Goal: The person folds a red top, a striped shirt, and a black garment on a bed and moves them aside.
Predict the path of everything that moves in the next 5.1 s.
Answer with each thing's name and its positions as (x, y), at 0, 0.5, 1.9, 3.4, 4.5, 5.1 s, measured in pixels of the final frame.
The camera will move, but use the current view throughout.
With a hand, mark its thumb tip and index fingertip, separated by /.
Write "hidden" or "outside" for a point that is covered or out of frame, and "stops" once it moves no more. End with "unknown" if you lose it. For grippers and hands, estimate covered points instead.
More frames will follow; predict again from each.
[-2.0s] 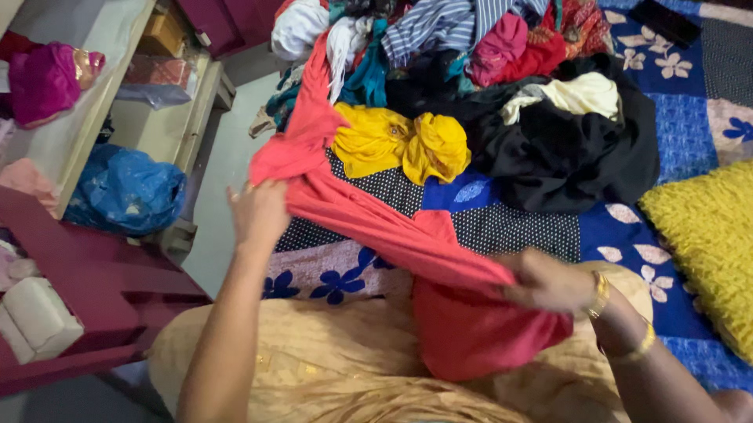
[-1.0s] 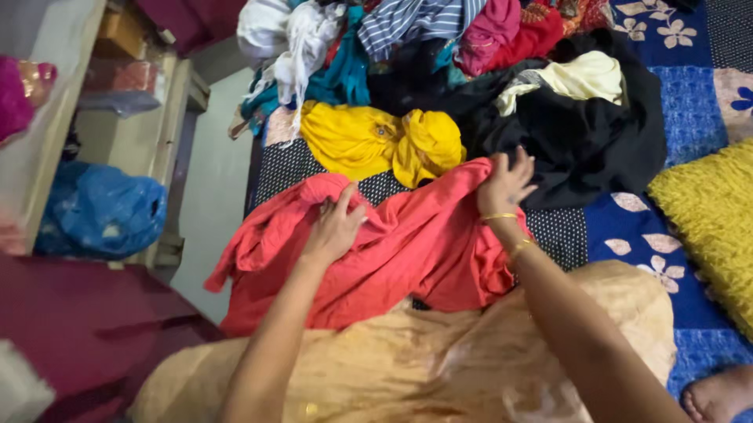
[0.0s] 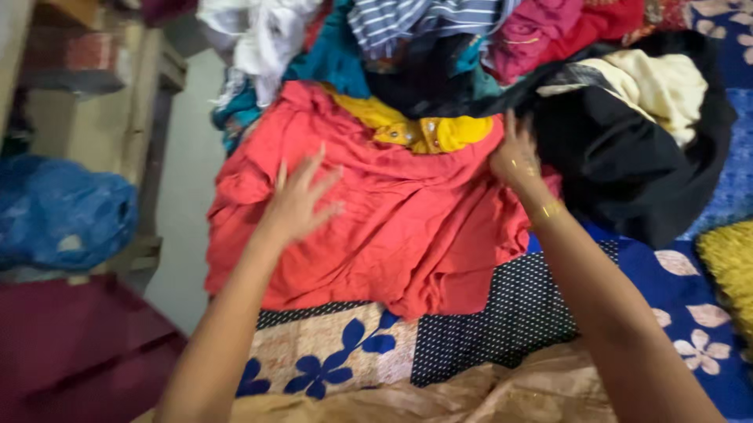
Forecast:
red top: (371, 217) (385, 222) (396, 257) (393, 274) (397, 249) (412, 275)
yellow embroidered garment: (418, 129) (418, 129) (418, 129) (418, 129) (396, 112) (420, 129)
left hand: (342, 210)/(338, 172) (275, 296)/(277, 287) (234, 165)/(205, 158) (218, 330)/(222, 321) (314, 141)/(281, 113) (340, 184)/(311, 146)
right hand: (494, 147)/(510, 114) (493, 280)/(470, 266) (367, 172)/(375, 128) (346, 358)/(337, 347) (426, 91)/(479, 72) (536, 192)/(544, 159)

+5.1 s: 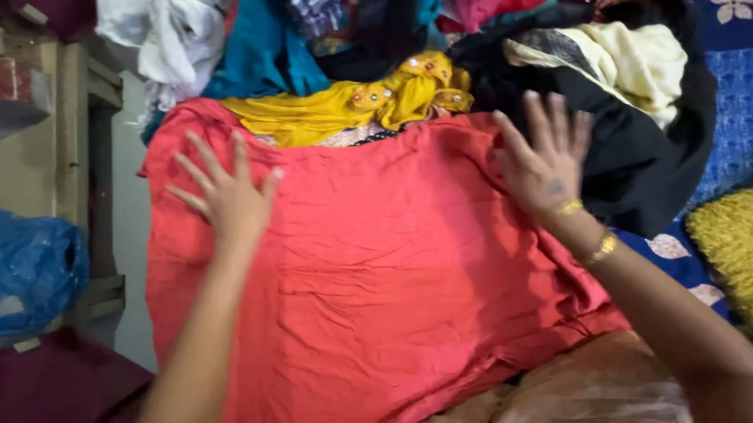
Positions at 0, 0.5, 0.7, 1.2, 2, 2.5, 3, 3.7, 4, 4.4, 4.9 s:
red top: (376, 264) (376, 248) (373, 245) (389, 229) (384, 246) (384, 254) (377, 239) (383, 250) (379, 248) (365, 232) (346, 218)
black garment: (618, 147) (656, 94) (727, 105) stops
left hand: (279, 176)/(237, 137) (332, 210)/(303, 173) (328, 211)/(302, 174) (321, 210)/(294, 176) (321, 218)/(295, 182) (325, 216)/(298, 184) (514, 343)/(516, 333) (502, 327)/(498, 315) (502, 280)/(492, 279) (341, 369)/(333, 355) (298, 296)/(274, 269)
right hand: (499, 156)/(504, 118) (586, 78)/(585, 60) (538, 137)/(543, 113) (649, 92)/(646, 86) (550, 156)/(588, 120) (631, 201)/(638, 198) (622, 252)/(637, 250) (523, 165)/(528, 148) (520, 290)/(502, 265) (561, 228)/(550, 223) (574, 210)/(566, 208)

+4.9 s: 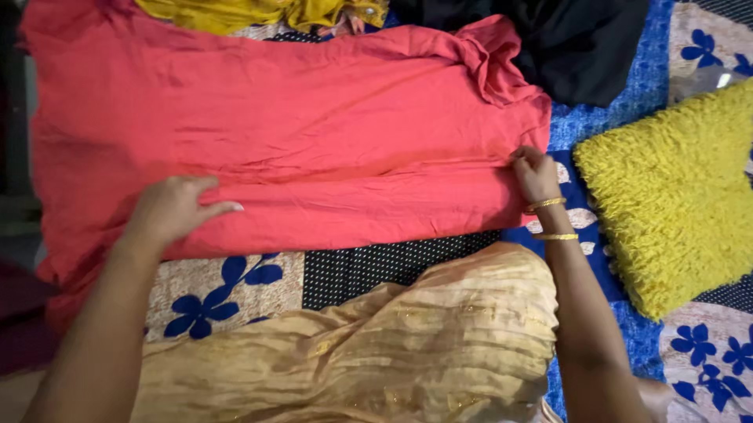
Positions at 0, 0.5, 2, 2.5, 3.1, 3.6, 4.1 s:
red top: (294, 141) (309, 145) (274, 144) (271, 144) (299, 131) (266, 153) (250, 151)
left hand: (239, 211)/(216, 184) (271, 177)/(245, 160) (106, 286)/(76, 273) outside (116, 223)/(117, 215) (110, 215)/(99, 200) (113, 228)/(108, 225)
right hand: (517, 157)/(510, 156) (532, 144)/(528, 124) (290, 229)/(269, 187) (292, 229)/(272, 188) (271, 216)/(255, 170) (47, 184)/(28, 154) (25, 117)/outside

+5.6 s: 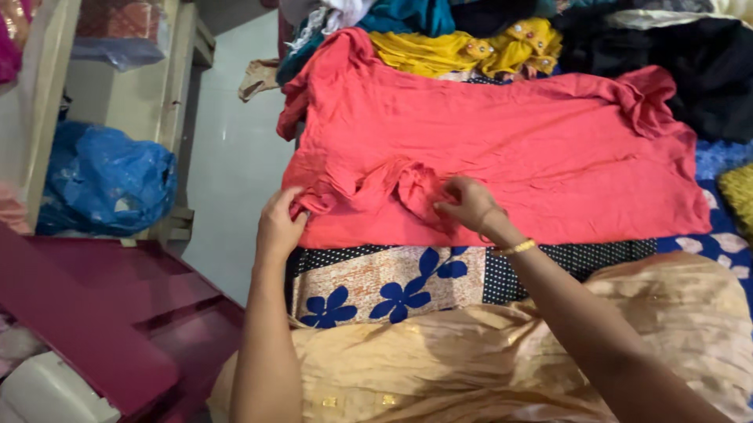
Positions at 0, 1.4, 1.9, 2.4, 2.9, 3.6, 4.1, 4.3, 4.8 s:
red top: (482, 159) (501, 168) (496, 161) (499, 163) (500, 158) (496, 155) (497, 166) (500, 160) (486, 181)
left hand: (303, 212)/(297, 190) (379, 229)/(381, 207) (476, 223)/(472, 183) (478, 223)/(475, 181) (478, 223)/(475, 180) (400, 199)/(376, 160) (390, 203)/(363, 165) (386, 184)/(352, 153) (420, 137)/(405, 98)
right hand: (438, 204)/(445, 195) (559, 208)/(554, 205) (519, 218)/(537, 215) (534, 209)/(533, 211) (528, 214)/(529, 218) (536, 191)/(545, 175) (498, 216)/(510, 178) (569, 178)/(595, 148) (585, 114)/(594, 93)

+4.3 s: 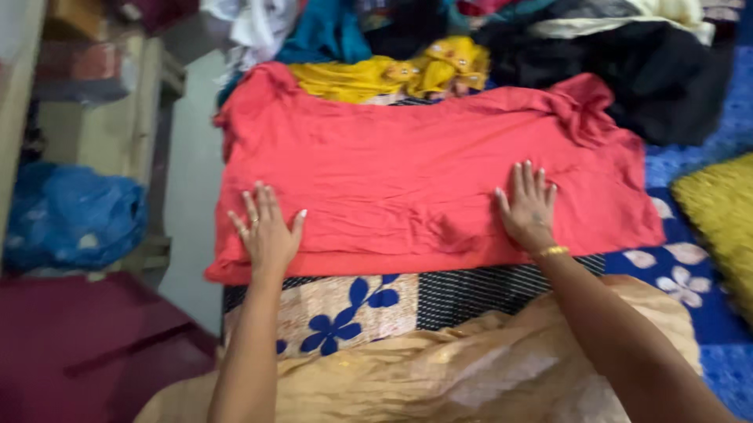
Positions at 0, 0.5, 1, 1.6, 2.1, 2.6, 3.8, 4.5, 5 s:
red top: (418, 182) (412, 202) (432, 201) (427, 223) (419, 219) (433, 214) (408, 214) (379, 226) (416, 219)
left hand: (305, 212)/(265, 184) (342, 161)/(322, 123) (312, 150)/(303, 134) (283, 262)/(283, 239) (270, 264)/(260, 248) (406, 219)/(390, 194) (269, 240)/(230, 220) (248, 234)/(205, 221) (278, 257)/(260, 203)
right hand: (491, 196)/(516, 163) (509, 128)/(515, 106) (487, 133)/(489, 113) (593, 198)/(590, 189) (615, 214)/(609, 199) (504, 193)/(511, 154) (215, 199)/(231, 169) (203, 204)/(207, 198) (400, 197)/(401, 195)

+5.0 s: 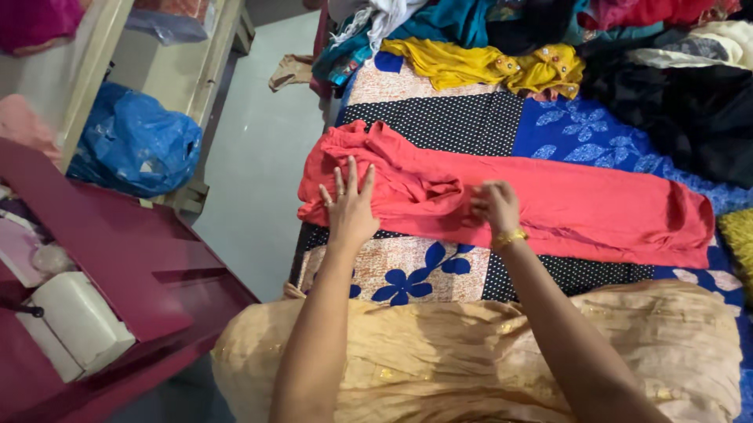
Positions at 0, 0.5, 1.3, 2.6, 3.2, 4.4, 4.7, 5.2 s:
red top: (506, 206) (496, 202) (501, 207) (505, 204) (496, 213) (493, 219) (484, 218) (478, 204)
left hand: (371, 218)/(370, 165) (366, 224)/(355, 167) (367, 183)/(364, 148) (455, 183)/(452, 160) (383, 162)/(344, 131) (601, 216)/(589, 176) (596, 219)/(588, 181) (596, 218)/(578, 179)
right hand: (486, 186)/(484, 185) (518, 149)/(522, 152) (543, 192)/(551, 198) (517, 184)/(530, 162) (588, 192)/(613, 165) (651, 194)/(659, 194) (677, 194)/(681, 197) (627, 207)/(640, 210)

